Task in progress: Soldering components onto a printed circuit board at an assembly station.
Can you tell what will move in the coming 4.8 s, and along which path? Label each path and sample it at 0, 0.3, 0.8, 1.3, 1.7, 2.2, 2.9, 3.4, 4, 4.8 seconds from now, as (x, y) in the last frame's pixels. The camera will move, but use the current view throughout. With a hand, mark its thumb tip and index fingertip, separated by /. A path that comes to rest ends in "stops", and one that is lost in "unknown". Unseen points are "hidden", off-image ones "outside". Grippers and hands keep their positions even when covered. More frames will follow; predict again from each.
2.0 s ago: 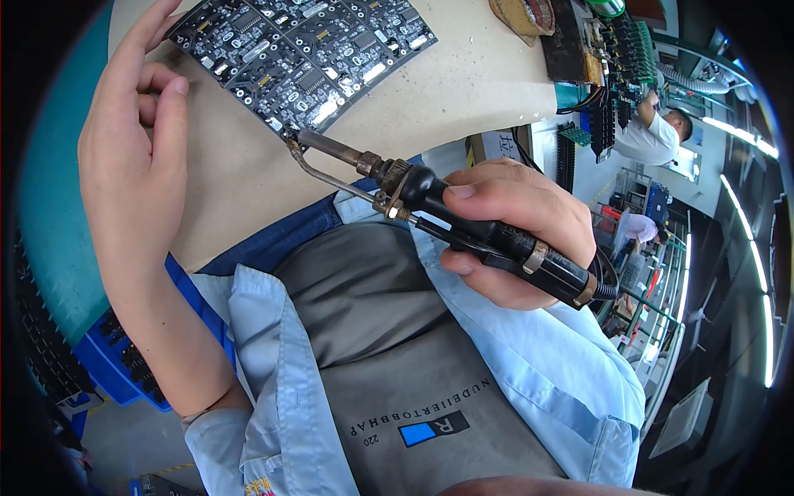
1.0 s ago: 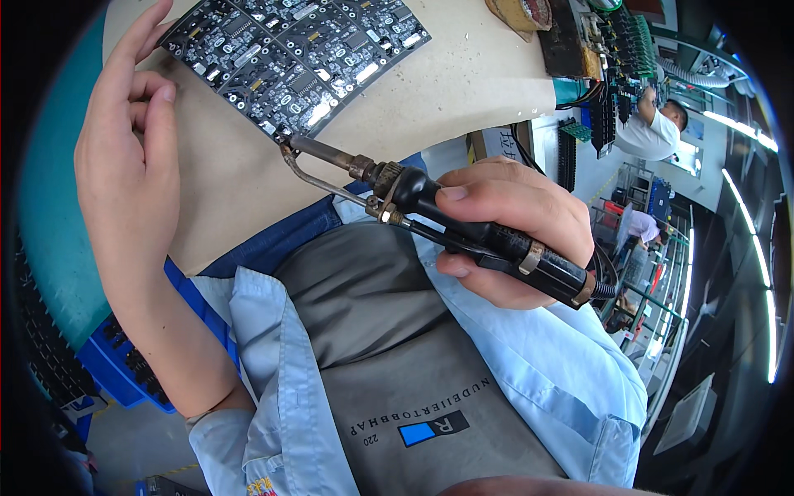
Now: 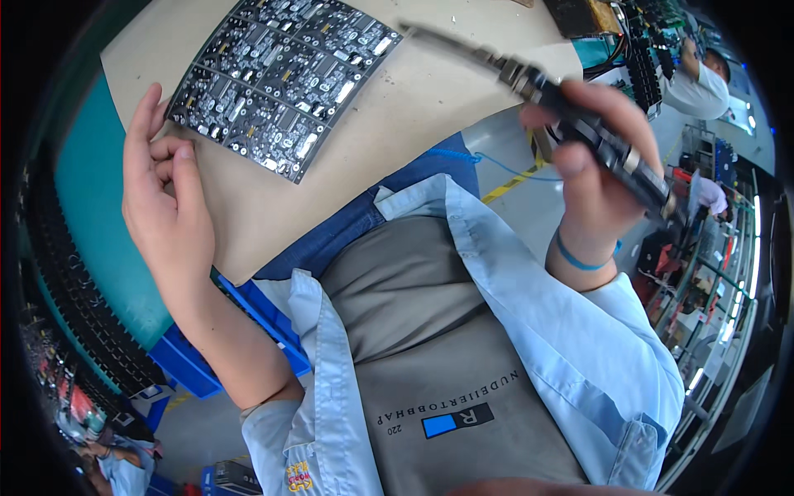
black circuit board panel: (283, 77) (267, 81) (253, 88) (248, 89) (263, 94) (305, 93) (332, 98) (354, 98) stops
black soldering iron with solder feed tube: (561, 107) (553, 22) (537, 31) (549, 48) (548, 53) (544, 62) (552, 78) (486, 147) (472, 147) (473, 145)
left hand: (178, 148)/(158, 89) (173, 149)/(152, 104) (159, 87)/(173, 62) (176, 103)/(193, 94) (192, 177)/(202, 164) (272, 215)/(265, 200) (262, 186)/(204, 109) (303, 176)/(229, 90) (306, 180)/(231, 92) (309, 181)/(228, 94)
right hand: (547, 148)/(569, 84) (553, 40)/(567, 10) (531, 47)/(542, 18) (554, 68)/(557, 39) (568, 81)/(558, 43) (567, 85)/(547, 40) (560, 114)/(559, 57) (468, 192)/(475, 117) (466, 199)/(460, 122) (470, 199)/(461, 122)

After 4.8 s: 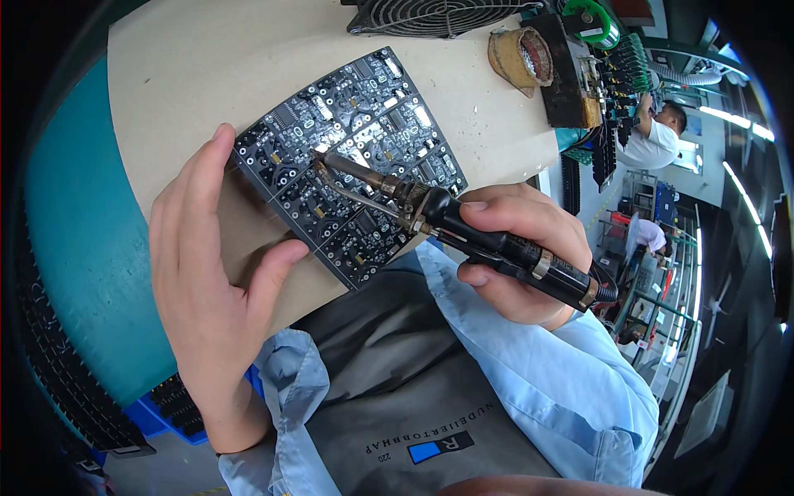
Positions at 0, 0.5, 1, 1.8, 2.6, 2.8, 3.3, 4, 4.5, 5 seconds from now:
black soldering iron with solder feed tube: (464, 226) (466, 226) (468, 227) (472, 222) (476, 222) (472, 225) (472, 224) (527, 187) (513, 188) (512, 189)

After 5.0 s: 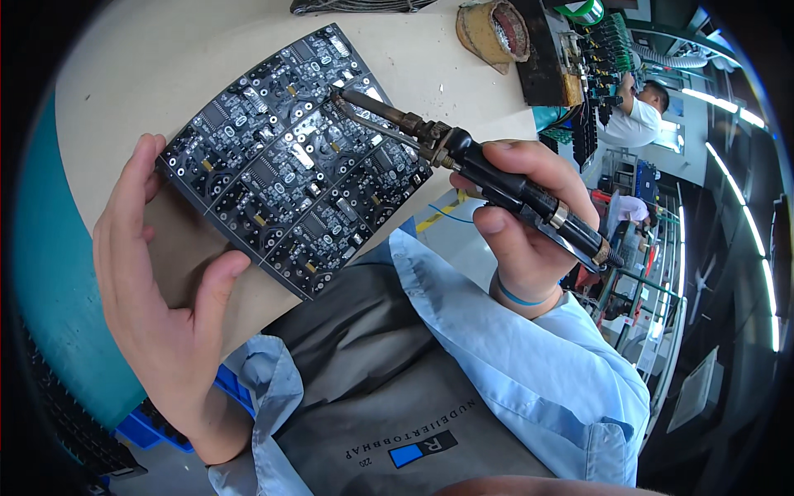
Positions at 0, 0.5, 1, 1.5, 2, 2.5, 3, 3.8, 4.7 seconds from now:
black circuit board panel: (294, 157) (295, 157) (295, 158) (295, 159) (295, 158) (295, 158) (294, 157) (260, 138) (277, 136)
black soldering iron with solder feed tube: (481, 170) (482, 170) (481, 168) (486, 166) (489, 164) (485, 169) (490, 167) (508, 195) (432, 242)
right hand: (461, 212)/(490, 146) (462, 212)/(492, 146) (465, 210)/(492, 145) (467, 206)/(494, 144) (468, 206)/(495, 145) (464, 210)/(493, 147) (468, 210)/(498, 146) (482, 227)/(513, 174) (421, 285)/(427, 227)

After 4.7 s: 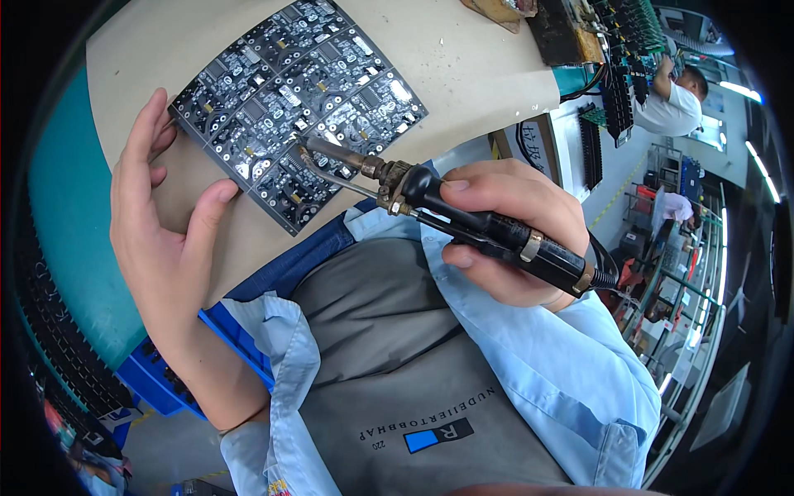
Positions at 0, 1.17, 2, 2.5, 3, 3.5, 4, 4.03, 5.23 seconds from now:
black circuit board panel: (296, 109) hidden (296, 112) (296, 113) (296, 115) (296, 114) (295, 114) (295, 114) (278, 116)
black soldering iron with solder feed tube: (449, 207) (445, 204) (445, 204) (445, 205) (446, 204) (448, 201) (450, 200) (450, 200) (498, 157)

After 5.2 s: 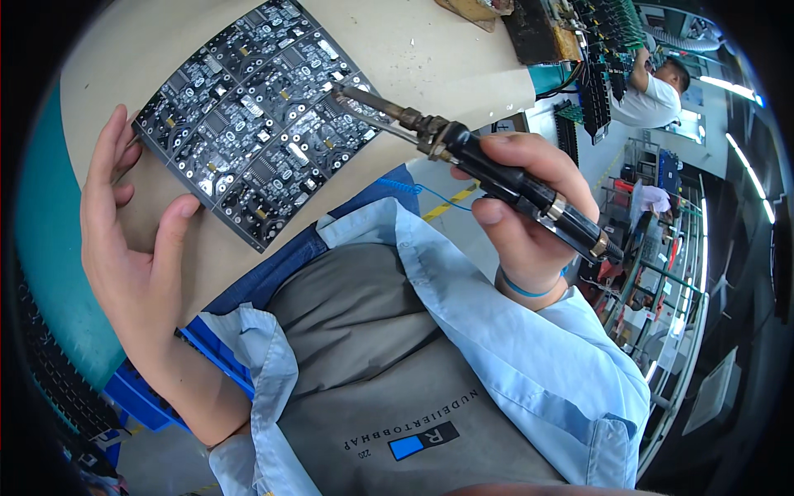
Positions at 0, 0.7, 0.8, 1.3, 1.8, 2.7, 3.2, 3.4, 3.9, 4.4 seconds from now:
black circuit board panel: (259, 118) (265, 120) (266, 121) (266, 121) (264, 123) (266, 121) (269, 122) (265, 119) (237, 117) (247, 96)
black soldering iron with solder feed tube: (480, 161) (472, 161) (474, 161) (476, 163) (476, 161) (485, 159) (495, 154) (500, 151) (524, 169) (551, 179)

